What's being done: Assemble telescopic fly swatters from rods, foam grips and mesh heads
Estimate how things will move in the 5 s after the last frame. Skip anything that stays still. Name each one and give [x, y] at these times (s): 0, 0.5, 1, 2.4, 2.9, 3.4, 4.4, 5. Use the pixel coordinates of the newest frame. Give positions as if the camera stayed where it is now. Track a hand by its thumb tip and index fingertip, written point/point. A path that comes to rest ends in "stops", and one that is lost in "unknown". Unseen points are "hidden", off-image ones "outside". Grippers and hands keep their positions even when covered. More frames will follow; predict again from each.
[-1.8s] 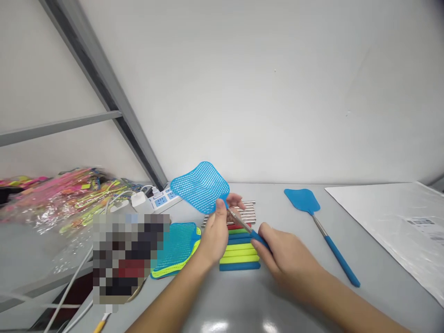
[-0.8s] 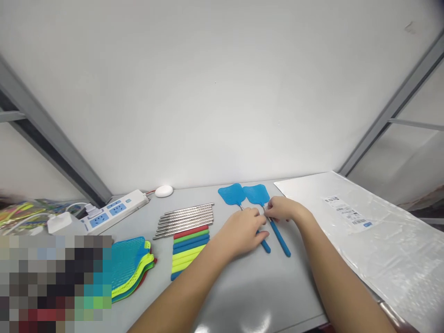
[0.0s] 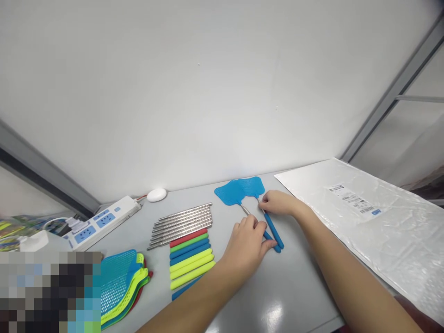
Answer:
blue foam grip: [187, 288] [187, 288] [187, 288] [186, 327] outside [207, 256] [235, 271] [224, 285]
telescopic metal rod: [185, 211] [185, 211] [185, 211] [185, 211] [181, 217] [213, 181] [241, 223] [260, 253]
left hand: [276, 242]/[267, 233] [277, 243]/[266, 236] [276, 240]/[267, 230] [183, 332]/[181, 329] [140, 298]/[159, 301] [218, 216]/[223, 231] [250, 258]/[250, 267] [234, 262]/[248, 257]
right hand: [263, 206]/[268, 213] [261, 210]/[262, 205] unknown

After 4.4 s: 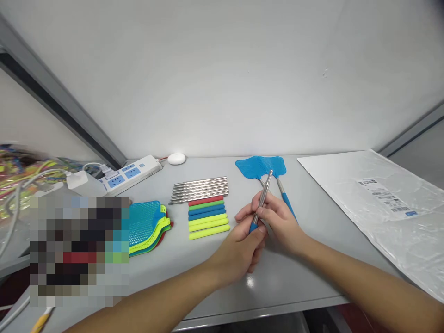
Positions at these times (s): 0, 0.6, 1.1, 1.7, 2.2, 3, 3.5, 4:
blue foam grip: [253, 233] [249, 242] [265, 227] [265, 226] [265, 227] [277, 216] [272, 214] [270, 217]
telescopic metal rod: [264, 192] [288, 220] [288, 206] [281, 208] [284, 215] [308, 184] [293, 183] [291, 184]
left hand: [267, 226]/[264, 234] [255, 225]/[267, 224] [240, 221]/[245, 208] [238, 217]/[245, 207] [239, 213]/[246, 206] [265, 240]/[257, 239] [266, 237]/[254, 241] [258, 235]/[252, 247]
right hand: [257, 205]/[258, 208] [278, 222]/[265, 234] [272, 207]/[272, 221] [265, 212]/[263, 225] [268, 218]/[265, 232] [306, 179]/[290, 198] [294, 175]/[283, 191] [293, 175]/[280, 192]

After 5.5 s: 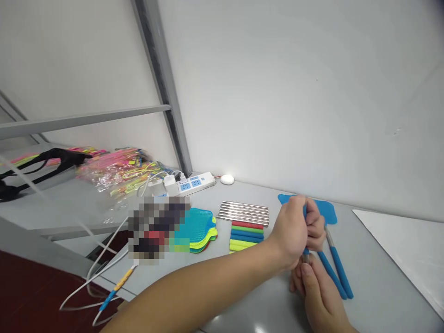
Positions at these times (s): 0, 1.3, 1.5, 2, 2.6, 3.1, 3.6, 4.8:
blue foam grip: [306, 229] [330, 265] [333, 270] [339, 269] [338, 268] [351, 231] [335, 226] [340, 242]
telescopic metal rod: [306, 264] [292, 267] [290, 268] [289, 272] [288, 268] [318, 250] [313, 258] [310, 274]
blue mesh swatter head: [194, 226] [194, 226] [196, 230] [197, 231] [203, 244] [283, 321] [278, 318] [262, 319]
left hand: [310, 206]/[305, 219] [219, 223]/[223, 219] [202, 242]/[211, 216] [211, 238]/[219, 212] [224, 235]/[227, 221] [312, 295]/[295, 290] [313, 295]/[295, 296] [308, 306]/[285, 298]

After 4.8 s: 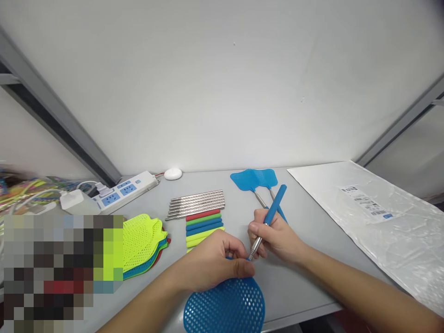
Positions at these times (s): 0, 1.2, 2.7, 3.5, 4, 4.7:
blue foam grip: [275, 203] [274, 202] [250, 239] [253, 237] [253, 240] [258, 247]
telescopic metal rod: [258, 241] [239, 201] [224, 219] [222, 217] [222, 218] [197, 215]
blue mesh swatter head: [225, 306] [191, 195] [172, 188] [163, 189] [155, 190] [84, 167]
left hand: [259, 271]/[242, 274] [192, 192]/[194, 190] [209, 205]/[221, 207] [202, 202]/[216, 203] [197, 200]/[211, 204] [141, 181]/[160, 188]
right hand: [248, 224]/[258, 233] [270, 195]/[261, 200] [242, 231]/[238, 253] [244, 229]/[243, 255] [245, 236]/[245, 255] [249, 239]/[256, 264]

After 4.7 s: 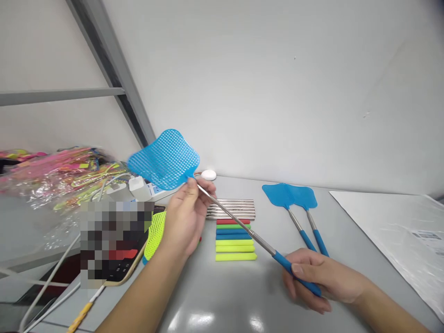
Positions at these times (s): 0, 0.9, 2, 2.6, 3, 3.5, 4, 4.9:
blue foam grip: [298, 274] [363, 324] [339, 327] outside [364, 328] [346, 292] [341, 286] hidden
telescopic metal rod: [237, 220] [291, 213] [249, 207] [225, 186] [222, 156] [255, 158] [226, 133] [248, 81]
blue mesh swatter head: [165, 160] [240, 121] [178, 105] [80, 3] hidden outside hidden hidden
left hand: [197, 178]/[209, 187] [283, 175]/[291, 198] [258, 201]/[267, 224] [186, 127]/[205, 156] [164, 76]/[180, 94] [253, 140]/[265, 169] [233, 103]/[232, 143] [288, 145]/[286, 178]
right hand: [287, 261]/[293, 292] [300, 224]/[310, 254] [284, 245]/[298, 280] [293, 260]/[307, 291] [308, 262]/[322, 288] [309, 238]/[320, 266] [311, 242]/[319, 268] [290, 244]/[287, 251]

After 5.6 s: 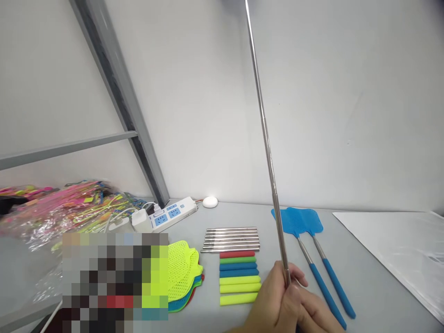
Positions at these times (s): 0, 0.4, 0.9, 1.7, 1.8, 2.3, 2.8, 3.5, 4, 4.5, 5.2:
blue foam grip: hidden [297, 327] [293, 309] [292, 314] [290, 314] [295, 315] [292, 309] [293, 313] [300, 312] [299, 311] [303, 315]
telescopic metal rod: [266, 139] [262, 134] [262, 131] [266, 124] [266, 128] [268, 134] [269, 146] [269, 147] [278, 155] [277, 152] [279, 159]
left hand: [302, 283]/[303, 285] [293, 271]/[304, 291] [285, 269]/[300, 279] [273, 221]/[287, 233] [274, 214]/[286, 226] [287, 238]/[290, 256] [286, 228]/[293, 241] [282, 229]/[294, 239] [297, 253]/[305, 265] [287, 236]/[301, 241] [297, 251]/[305, 263]

